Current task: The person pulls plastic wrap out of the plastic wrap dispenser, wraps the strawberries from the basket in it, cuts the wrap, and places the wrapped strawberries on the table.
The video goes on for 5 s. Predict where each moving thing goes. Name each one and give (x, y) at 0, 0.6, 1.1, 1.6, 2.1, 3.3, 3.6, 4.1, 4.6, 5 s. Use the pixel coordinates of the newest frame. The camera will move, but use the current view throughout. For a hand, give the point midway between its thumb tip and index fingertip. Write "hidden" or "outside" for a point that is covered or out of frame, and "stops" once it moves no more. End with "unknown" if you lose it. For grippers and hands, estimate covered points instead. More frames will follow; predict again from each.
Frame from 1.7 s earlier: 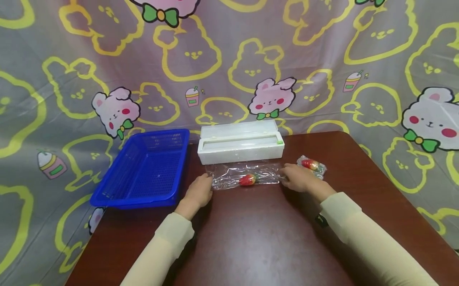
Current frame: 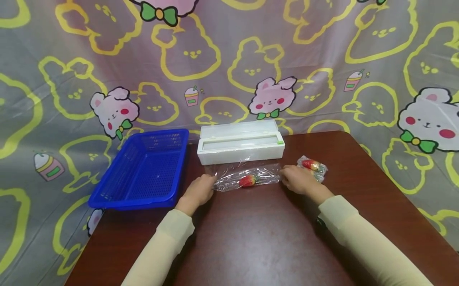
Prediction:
red strawberry: (248, 181) (247, 181) (245, 174) (245, 171) stops
clear plastic wrap sheet: (246, 176) (246, 174) (247, 172) (246, 167) (245, 167) (246, 162) stops
left hand: (212, 186) (212, 182) (209, 174) (209, 170) (230, 172) (221, 162) (247, 151) (277, 143) stops
right hand: (281, 179) (281, 177) (281, 169) (278, 164) (258, 171) (281, 149) (277, 142) stops

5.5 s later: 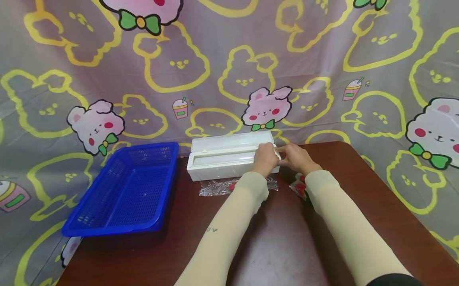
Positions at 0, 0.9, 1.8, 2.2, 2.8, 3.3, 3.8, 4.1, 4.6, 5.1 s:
red strawberry: (233, 187) (233, 187) (233, 187) (233, 187) (233, 187) (233, 187) (235, 194) (238, 209) (243, 220) (242, 224)
clear plastic wrap sheet: (225, 187) (225, 187) (225, 187) (225, 187) (225, 187) (232, 192) (229, 197) (229, 213) (235, 225) (234, 231)
left hand: (273, 155) (193, 160) (205, 170) (203, 170) (208, 191) (203, 191) (201, 198) (202, 213) (204, 225) (200, 225)
right hand: (273, 157) (273, 158) (271, 158) (273, 156) (272, 165) (269, 186) (270, 192) (275, 206) (283, 216) (285, 216)

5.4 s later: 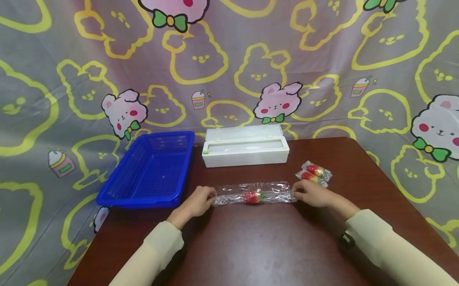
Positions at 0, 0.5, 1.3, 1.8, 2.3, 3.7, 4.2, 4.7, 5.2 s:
red strawberry: (252, 197) (251, 192) (252, 191) (251, 197) (249, 191) (249, 192) (244, 191) (242, 187) (242, 186)
clear plastic wrap sheet: (253, 193) (252, 191) (254, 190) (253, 197) (252, 191) (247, 192) (239, 191) (240, 187) (240, 186)
left hand: (215, 198) (217, 192) (220, 194) (214, 198) (214, 191) (208, 197) (225, 195) (234, 186) (236, 187)
right hand: (293, 197) (289, 192) (292, 196) (293, 199) (290, 192) (279, 189) (247, 193) (244, 190) (242, 189)

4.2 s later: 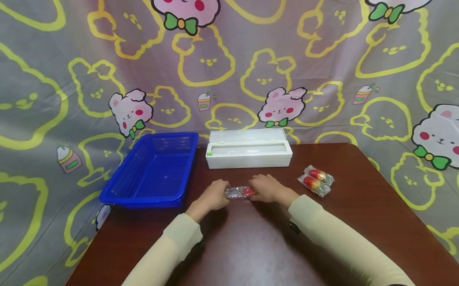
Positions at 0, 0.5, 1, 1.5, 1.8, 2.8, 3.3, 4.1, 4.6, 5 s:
clear plastic wrap sheet: (242, 192) (244, 188) (244, 187) (246, 187) (246, 188) (250, 189) stops
left hand: (228, 196) (238, 187) (239, 188) (242, 185) (243, 186) (247, 185) stops
right hand: (251, 195) (247, 192) (246, 190) (248, 190) (248, 190) (250, 191) (251, 195) (259, 188) (253, 190) (251, 192)

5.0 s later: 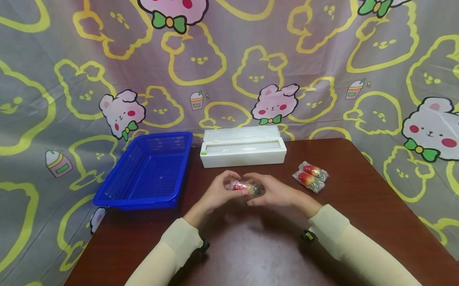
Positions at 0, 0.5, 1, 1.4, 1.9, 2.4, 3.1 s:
red strawberry: (245, 188) (244, 186) (245, 188) (246, 185) (247, 186) (260, 189) (299, 187)
clear plastic wrap sheet: (245, 188) (245, 186) (246, 188) (247, 185) (248, 186) (259, 189) (297, 186)
left hand: (244, 185) (245, 189) (242, 185) (240, 182) (241, 182) (250, 188) (230, 190)
right hand: (244, 190) (248, 188) (252, 188) (253, 183) (253, 182) (264, 193) (303, 194)

